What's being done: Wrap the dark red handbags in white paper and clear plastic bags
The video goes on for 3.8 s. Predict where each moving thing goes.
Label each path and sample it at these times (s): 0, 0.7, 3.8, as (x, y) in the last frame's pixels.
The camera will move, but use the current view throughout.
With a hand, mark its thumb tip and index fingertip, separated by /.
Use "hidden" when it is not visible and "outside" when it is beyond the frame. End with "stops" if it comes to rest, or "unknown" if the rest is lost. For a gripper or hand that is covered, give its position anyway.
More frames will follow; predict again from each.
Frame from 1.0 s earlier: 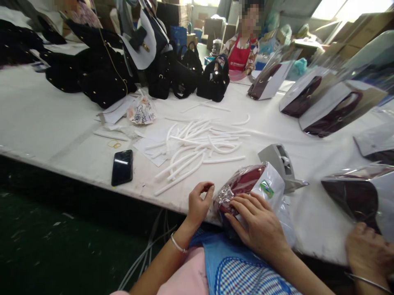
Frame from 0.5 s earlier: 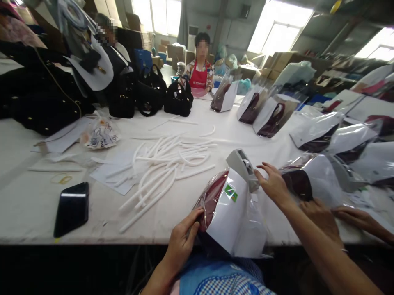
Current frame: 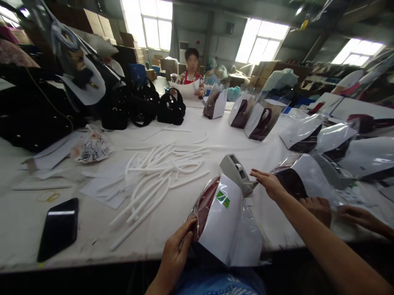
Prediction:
dark red handbag wrapped in paper and plastic: (225, 220) (224, 220) (233, 225)
left hand: (191, 233)/(196, 220) (190, 231)/(193, 218) (196, 222)/(198, 206)
right hand: (251, 172)/(250, 173) (259, 192)/(259, 194) (261, 210)/(256, 203)

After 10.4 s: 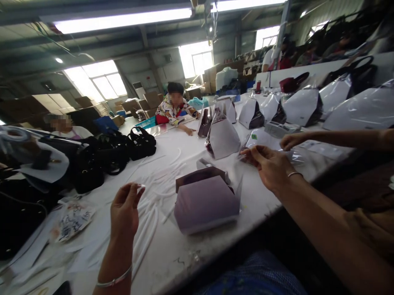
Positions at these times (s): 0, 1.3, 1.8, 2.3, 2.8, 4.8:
dark red handbag in white paper: (205, 201) (205, 201) (205, 201) (205, 201) (191, 209) (195, 204)
clear plastic bag: (200, 190) (202, 190) (198, 204) (195, 203) (190, 203) (191, 194)
left hand: (138, 184)/(135, 184) (143, 192)/(139, 194) unknown
right hand: (251, 147)/(252, 150) (234, 161)/(234, 159) (237, 170)/(236, 167) (244, 195)/(237, 186) (203, 182)/(190, 173) unknown

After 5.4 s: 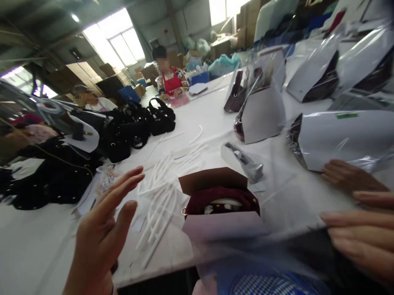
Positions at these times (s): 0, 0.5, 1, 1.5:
clear plastic bag: (225, 217) (220, 220) (213, 205) (214, 206)
left hand: (137, 202)/(142, 182) (162, 218)/(158, 199) (148, 228)/(144, 215) (154, 230)/(151, 219)

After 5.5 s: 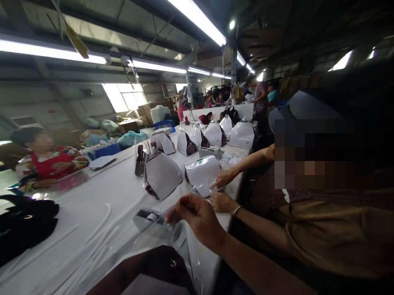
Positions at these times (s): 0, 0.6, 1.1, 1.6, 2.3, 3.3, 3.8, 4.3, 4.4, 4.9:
dark red handbag in white paper: (148, 277) (148, 277) (148, 277) (148, 277) (148, 277) outside outside outside outside outside
clear plastic bag: (145, 258) outside outside outside outside (88, 281) outside outside outside outside
right hand: (176, 208)/(178, 212) (178, 215)/(179, 215) (178, 217)/(178, 218) (181, 218)/(180, 215) (191, 246)/(189, 246) (144, 235)/(140, 229) outside outside outside outside

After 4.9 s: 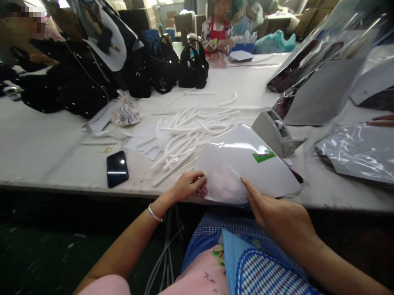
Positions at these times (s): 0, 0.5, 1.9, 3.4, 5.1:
dark red handbag in white paper: (246, 166) (244, 166) (240, 170) (239, 173) (237, 172)
clear plastic bag: (235, 166) (233, 166) (231, 170) stops
left hand: (207, 179)/(205, 186) (208, 179)/(206, 186) (223, 190)/(231, 177) (225, 190)/(232, 178) (229, 192)/(232, 178)
right hand: (254, 198)/(246, 180) (227, 200)/(218, 178) (287, 126)/(287, 133) (308, 152)/(311, 156) (233, 156)/(243, 143)

